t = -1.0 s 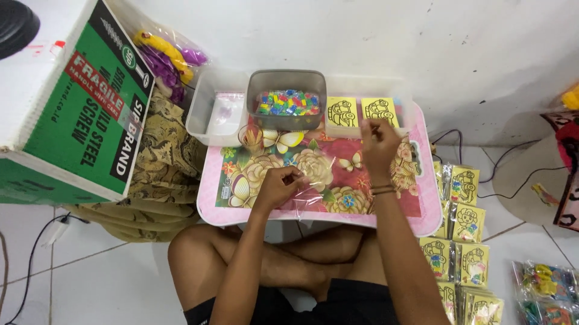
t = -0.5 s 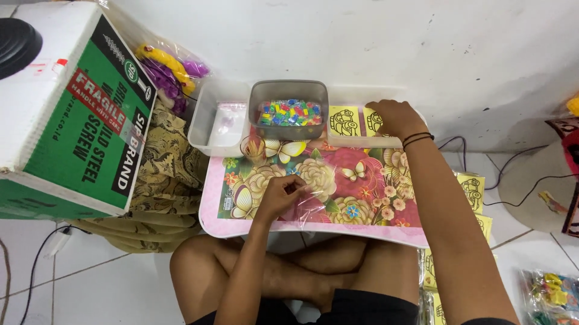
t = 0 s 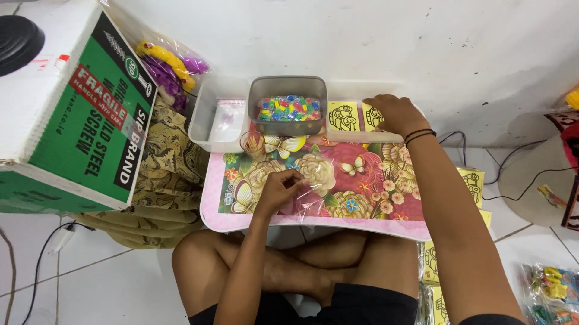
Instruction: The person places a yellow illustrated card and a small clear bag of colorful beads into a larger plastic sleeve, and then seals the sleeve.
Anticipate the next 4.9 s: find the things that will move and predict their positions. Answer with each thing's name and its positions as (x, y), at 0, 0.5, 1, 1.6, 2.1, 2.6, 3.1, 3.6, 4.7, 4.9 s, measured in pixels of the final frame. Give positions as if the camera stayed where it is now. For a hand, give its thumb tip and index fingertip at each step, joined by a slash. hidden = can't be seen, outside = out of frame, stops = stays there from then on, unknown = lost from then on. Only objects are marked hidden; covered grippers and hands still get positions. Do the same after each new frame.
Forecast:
yellow card with car drawing: (379, 116) (379, 117) (378, 116) (361, 120) (349, 153) (342, 164) (343, 168) (322, 187) (320, 172) (319, 174)
clear plastic sleeve: (306, 198) (301, 199) (300, 198) (301, 194) (304, 198) (307, 200) (311, 196) (320, 188) (327, 169) (326, 172)
left hand: (308, 184)/(304, 186) (306, 182)/(302, 186) (305, 182)/(302, 185) (303, 178)/(301, 182) (307, 184)/(305, 187) (307, 185)/(307, 188) (309, 185)/(310, 188) (308, 185)/(308, 188) (302, 174)/(296, 188) (301, 174)/(298, 188)
right hand: (377, 128)/(367, 100) (378, 129)/(369, 103) (377, 129)/(374, 99) (379, 109)/(382, 94) (369, 143)/(372, 132) (358, 152)/(363, 143) (363, 153)/(362, 146) (340, 173)/(335, 166) (343, 168)/(342, 156) (344, 169)/(342, 160)

